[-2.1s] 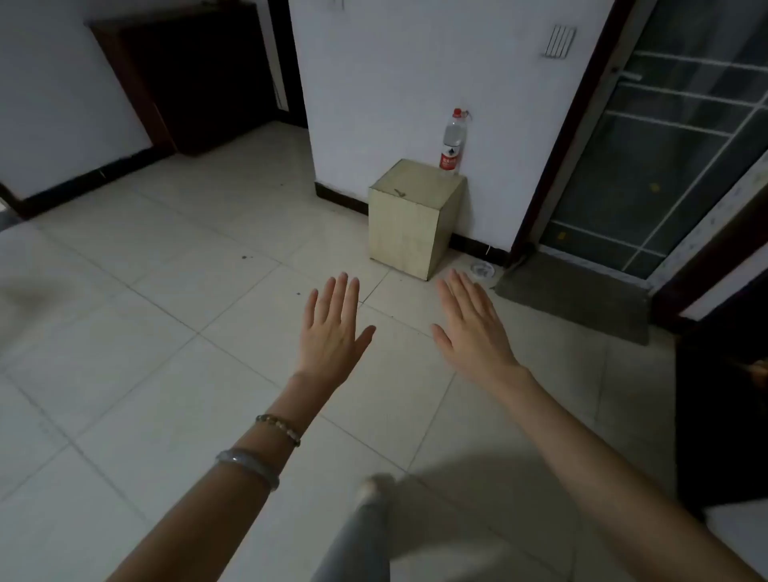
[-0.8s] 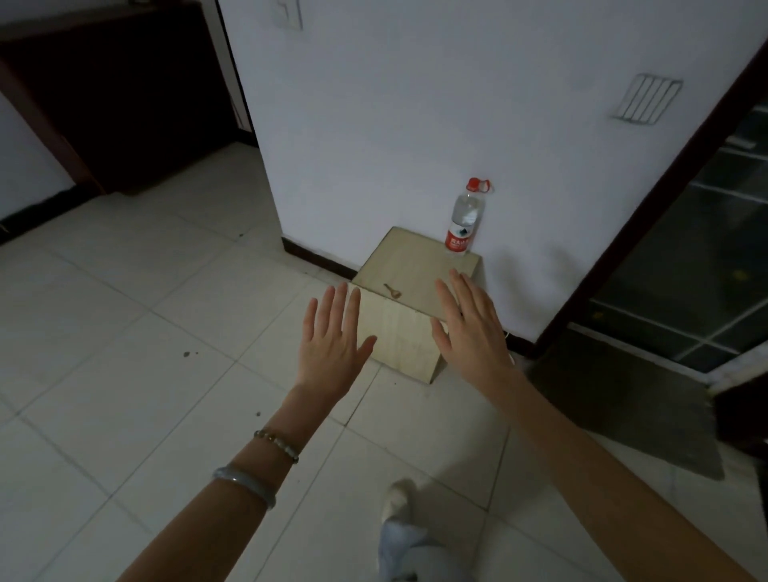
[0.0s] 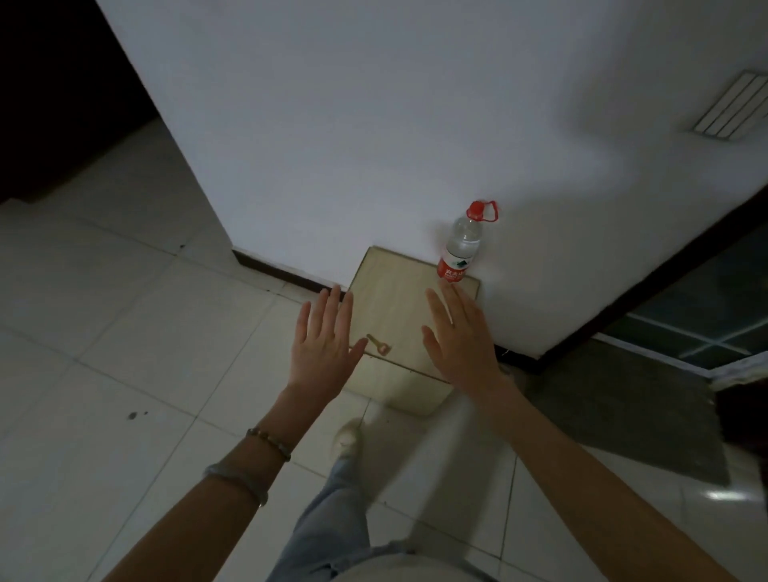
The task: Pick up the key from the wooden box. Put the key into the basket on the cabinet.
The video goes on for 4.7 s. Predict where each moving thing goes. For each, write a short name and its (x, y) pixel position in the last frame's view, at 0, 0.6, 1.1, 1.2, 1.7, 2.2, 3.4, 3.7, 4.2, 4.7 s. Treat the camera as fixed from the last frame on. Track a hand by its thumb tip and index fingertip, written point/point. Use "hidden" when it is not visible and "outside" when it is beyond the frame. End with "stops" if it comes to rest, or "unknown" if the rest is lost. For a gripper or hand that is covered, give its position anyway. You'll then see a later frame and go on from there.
brass key with red head: (379, 344) (379, 344) (379, 344) (379, 344) (379, 344) (378, 344) (313, 254) (260, 249) (115, 253) outside
left hand: (365, 342)/(342, 299) (343, 295)/(336, 270) (346, 328)/(342, 300) (348, 333)/(342, 305) (360, 355)/(356, 335) (359, 360)/(357, 336) (280, 246)/(252, 219) (213, 270)/(162, 240) (67, 294)/outside outside
right hand: (429, 329)/(435, 293) (396, 296)/(402, 272) (402, 331)/(403, 312) (401, 338)/(403, 319) (392, 356)/(392, 345) (392, 355)/(391, 351) (316, 227)/(314, 228) (245, 214)/(244, 217) (81, 225)/(78, 224) outside

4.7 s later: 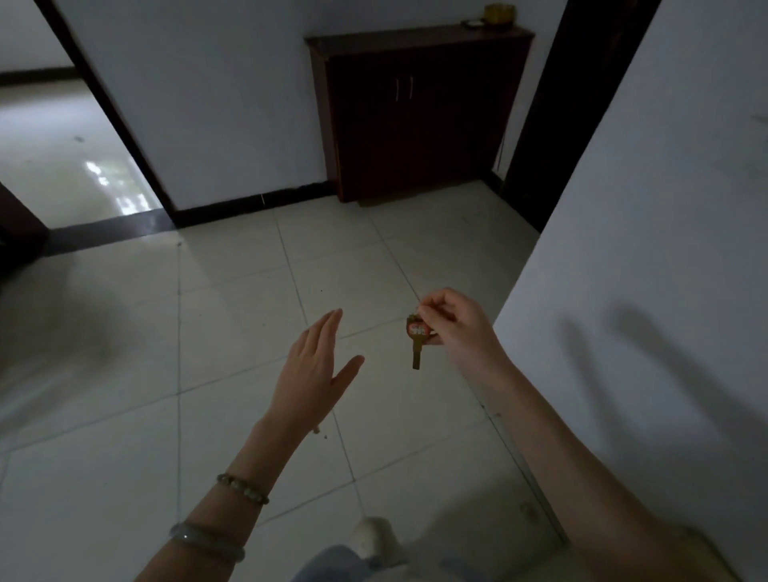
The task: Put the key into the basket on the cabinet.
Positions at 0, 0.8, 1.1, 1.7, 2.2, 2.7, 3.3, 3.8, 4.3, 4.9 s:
brass key with red head: (418, 337) (396, 140) (399, 110) (397, 56) (416, 40) (462, 20) (488, 12) outside outside outside
left hand: (360, 356)/(336, 312) (366, 181)/(352, 161) (373, 149)/(361, 133) (380, 87)/(375, 73) (403, 68)/(401, 56) (444, 39)/(443, 27) (474, 32)/(472, 21) (492, 10)/outside (496, 6)/outside (495, 17)/(496, 8)
right hand: (419, 310)/(419, 312) (405, 145)/(403, 143) (407, 117)/(405, 113) (408, 64)/(405, 61) (427, 49)/(424, 44) (470, 28)/(468, 23) (495, 17)/(493, 14) outside outside outside

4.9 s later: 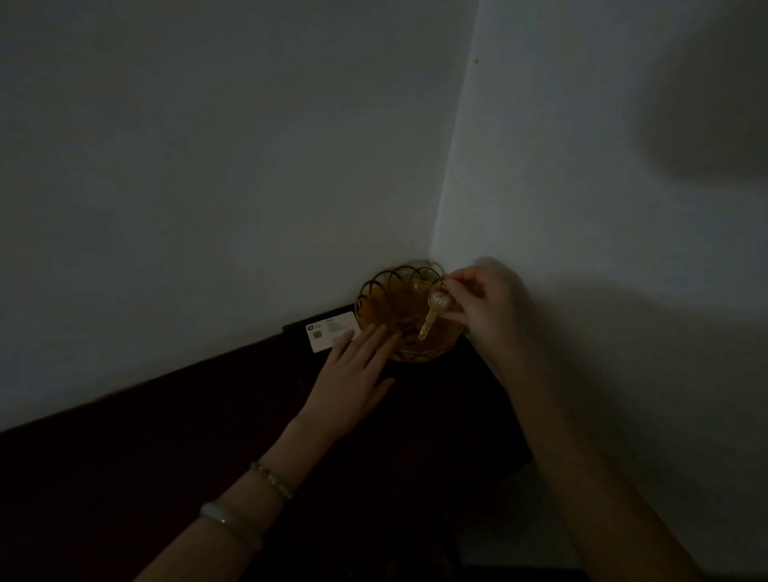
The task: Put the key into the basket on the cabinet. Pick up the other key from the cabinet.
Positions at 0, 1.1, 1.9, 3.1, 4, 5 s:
brass key with red head: (434, 310) (403, 341) (404, 330) hidden hidden hidden
left hand: (390, 380)/(393, 337) (388, 385)/(399, 375) (386, 352)/(401, 344) outside unknown
right hand: (449, 283)/(445, 281) (406, 318)/(400, 315) (461, 363)/(453, 350) outside unknown

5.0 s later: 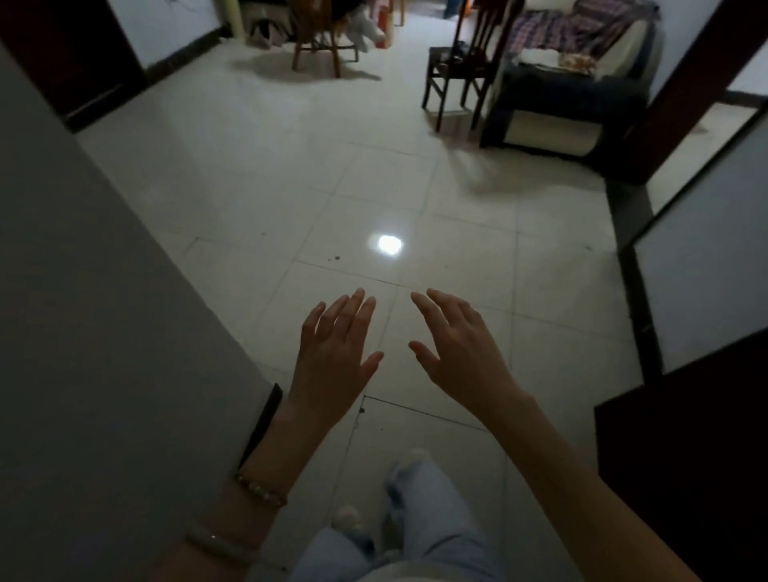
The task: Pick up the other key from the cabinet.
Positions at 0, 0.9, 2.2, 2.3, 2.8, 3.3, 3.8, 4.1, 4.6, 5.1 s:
left hand: (377, 360)/(362, 305) (565, 217)/(568, 181) (725, 142)/(760, 116) (752, 147)/outside outside outside outside outside outside outside
right hand: (412, 346)/(419, 293) (590, 211)/(608, 180) (758, 136)/outside outside outside outside outside outside outside outside

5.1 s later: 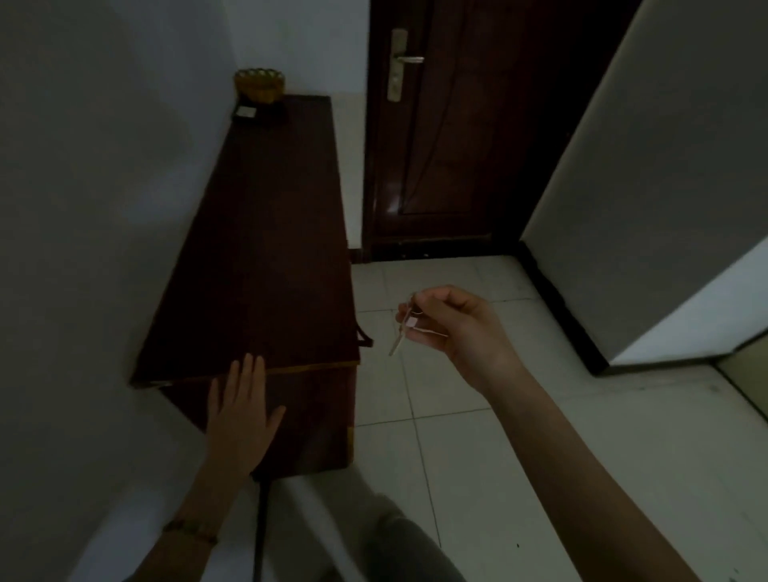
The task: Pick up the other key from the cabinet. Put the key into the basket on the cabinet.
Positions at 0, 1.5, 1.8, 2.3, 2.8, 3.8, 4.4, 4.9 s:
silver key with square head: (403, 328) (530, 184) (490, 145) (432, 113) (381, 82) (273, 61) (264, 93) (269, 76)
left hand: (287, 401)/(256, 376) (496, 207)/(477, 183) (470, 171)/(458, 144) (408, 137)/(394, 115) (364, 104)/(347, 84) (279, 83)/(256, 70) (277, 91)/(253, 78) (279, 91)/(256, 77)
right hand: (417, 298)/(410, 304) (537, 163)/(533, 165) (493, 127)/(491, 129) (429, 100)/(427, 102) (375, 74)/(376, 71) (267, 53)/(265, 55) (258, 84)/(255, 88) (268, 68)/(259, 66)

